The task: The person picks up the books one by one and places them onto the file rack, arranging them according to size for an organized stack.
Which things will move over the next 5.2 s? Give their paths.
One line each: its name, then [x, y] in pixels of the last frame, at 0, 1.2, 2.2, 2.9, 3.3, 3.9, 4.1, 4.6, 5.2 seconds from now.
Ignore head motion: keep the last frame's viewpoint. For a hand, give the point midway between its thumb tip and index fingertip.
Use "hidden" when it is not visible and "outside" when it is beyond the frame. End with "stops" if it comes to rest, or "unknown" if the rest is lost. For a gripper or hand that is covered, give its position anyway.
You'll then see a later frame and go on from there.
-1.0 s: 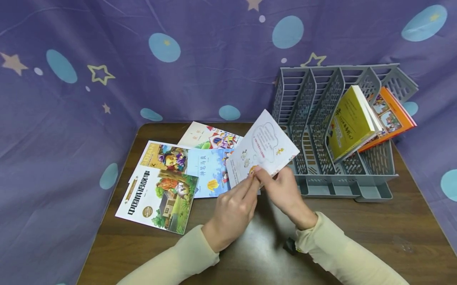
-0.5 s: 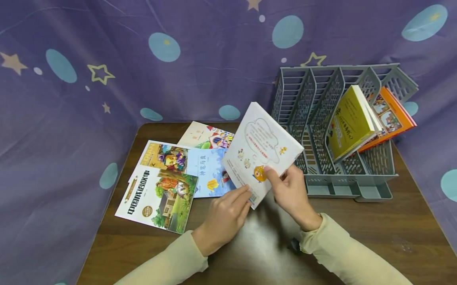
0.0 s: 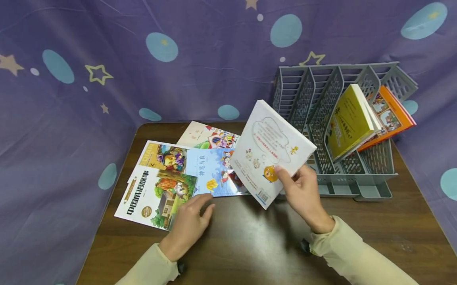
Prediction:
white book with cartoon lion and speech bubble: [272, 153] [344, 138] [385, 127] [362, 119] [352, 121] [346, 120] stops
left hand: [209, 201] [134, 199] [127, 198] [130, 200] [129, 202] [128, 204] [130, 202] [130, 194] [118, 195]
right hand: [270, 163] [341, 154] [385, 142] [360, 132] [348, 130] [338, 133] [337, 132] [335, 131] [338, 135]

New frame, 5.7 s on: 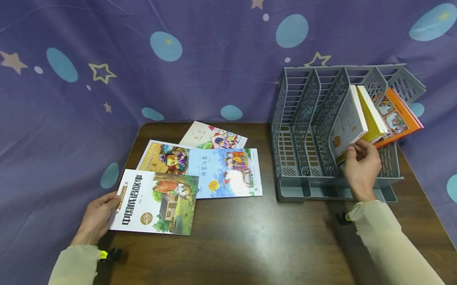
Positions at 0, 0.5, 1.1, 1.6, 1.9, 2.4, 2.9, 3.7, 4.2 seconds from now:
white book with tree and cottage cover: [156, 202] [156, 201] [172, 192] [195, 183] [207, 181] [215, 174] [222, 171] [231, 176] [234, 176]
left hand: [115, 195] [118, 194] [133, 186] [154, 178] [165, 175] [177, 170] [187, 175] [202, 184] [207, 184]
right hand: [349, 143] [348, 151] [330, 154] [306, 157] [290, 162] [257, 182] [241, 187] [242, 179] [245, 180]

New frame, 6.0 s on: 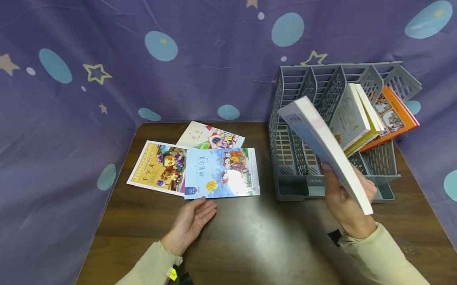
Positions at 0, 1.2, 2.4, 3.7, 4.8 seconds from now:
white book with tree and cottage cover: hidden [363, 127] [334, 117] [325, 120] [324, 119]
left hand: [201, 198] [201, 193] stops

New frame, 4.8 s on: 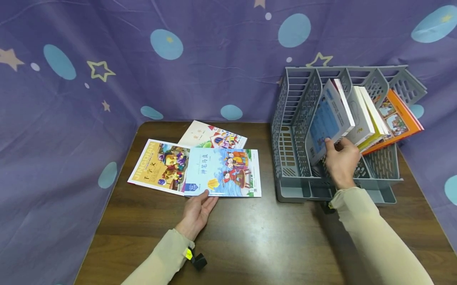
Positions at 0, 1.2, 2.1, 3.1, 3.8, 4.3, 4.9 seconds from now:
left hand: [202, 190] [201, 186] [202, 182] [201, 179] [207, 182] [215, 184] [222, 186]
right hand: [324, 138] [330, 151] [295, 171] [248, 188] [243, 182] [244, 180] [249, 181]

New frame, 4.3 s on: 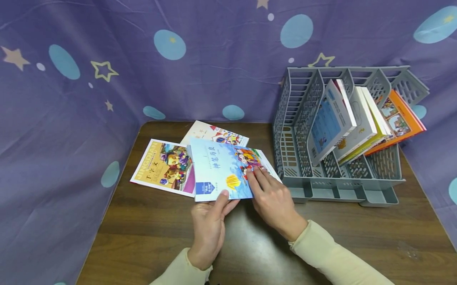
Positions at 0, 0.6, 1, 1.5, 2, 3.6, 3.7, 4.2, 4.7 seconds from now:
light blue illustrated book: [231, 169] [233, 172] [233, 169] [240, 165] [257, 158] [378, 130] [374, 129] [360, 121] [349, 117]
left hand: [217, 183] [225, 185] [226, 186] [213, 188] [196, 188] [137, 176] [137, 175] [140, 178] [142, 178]
right hand: [246, 179] [251, 181] [256, 181] [262, 178] [278, 175] [371, 164] [368, 163] [348, 150] [334, 141]

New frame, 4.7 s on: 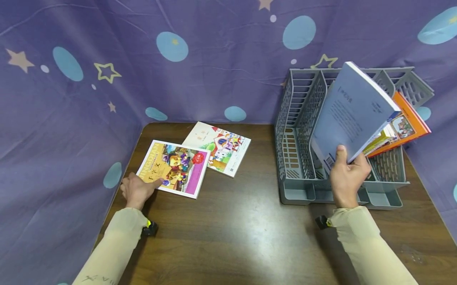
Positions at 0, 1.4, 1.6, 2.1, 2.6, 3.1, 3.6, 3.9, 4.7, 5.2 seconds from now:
light blue illustrated book: [352, 119] [340, 112] [339, 111] [334, 121] stops
yellow cartoon book with magenta stripe: [172, 169] [172, 169] [172, 169] [173, 168] [173, 169] [175, 170] [176, 170] [176, 170] [189, 172] [195, 173]
left hand: [144, 179] [143, 181] [144, 180] [143, 181] [143, 181] [143, 184] [142, 184] [141, 183] [158, 183] [164, 184]
right hand: [337, 143] [321, 132] [321, 129] [318, 133] [320, 134] [324, 144] [329, 151] [326, 155] [316, 162] [301, 167]

